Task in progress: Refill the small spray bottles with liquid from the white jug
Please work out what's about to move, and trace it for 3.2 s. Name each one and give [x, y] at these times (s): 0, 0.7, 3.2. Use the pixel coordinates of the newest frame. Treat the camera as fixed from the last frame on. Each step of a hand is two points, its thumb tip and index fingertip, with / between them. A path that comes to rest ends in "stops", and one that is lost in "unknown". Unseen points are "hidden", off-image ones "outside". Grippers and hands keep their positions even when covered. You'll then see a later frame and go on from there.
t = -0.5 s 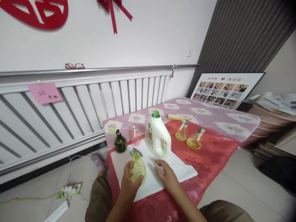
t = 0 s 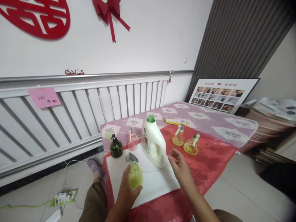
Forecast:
white detergent jug: [153, 143] [152, 144] [177, 170]
right hand: [168, 155]/[171, 149] [156, 144]/[158, 142] [164, 157]/[172, 156]

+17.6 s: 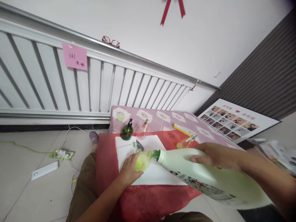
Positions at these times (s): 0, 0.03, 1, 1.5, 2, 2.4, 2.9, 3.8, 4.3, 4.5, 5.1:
white detergent jug: [211, 175] [211, 175] [212, 175] [211, 175] [211, 175] [211, 175] [212, 176] [211, 176] [208, 177] [204, 176] [167, 140]
right hand: [190, 158]/[193, 159] [189, 158]/[193, 159] [189, 158]/[193, 159] [189, 157]/[192, 159] [188, 157]/[192, 159] [189, 157]/[192, 160] [191, 156]/[191, 159] [190, 155]/[192, 161] [192, 160]/[193, 163] [197, 160]/[194, 160] [174, 143]/[175, 142]

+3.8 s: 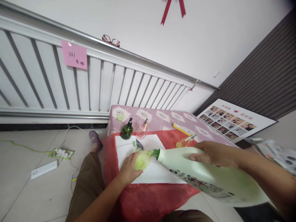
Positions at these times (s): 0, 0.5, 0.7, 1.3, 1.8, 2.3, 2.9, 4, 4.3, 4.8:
white detergent jug: [210, 174] [207, 175] [203, 174] [167, 139] stops
grey and green trigger spray head: [138, 144] [138, 144] [138, 144] [138, 144] [138, 144] [139, 144] [132, 142] [195, 151] [182, 143] [158, 148]
left hand: [140, 171]/[139, 152] [140, 170]/[139, 152] [139, 170]/[137, 151] [142, 174]/[135, 150] [132, 152]/[130, 148] [138, 147]/[138, 142] [130, 144]/[128, 140] [140, 159]/[136, 147] [145, 169]/[139, 149] [145, 169]/[141, 151]
right hand: [190, 154]/[192, 160] [192, 158]/[193, 161] [196, 159]/[193, 158] [174, 142]/[174, 141] [180, 160]/[186, 156] [170, 177]/[167, 172] [170, 179]/[166, 174] [185, 147]/[183, 141] [173, 141]/[175, 133] [151, 148]/[152, 141]

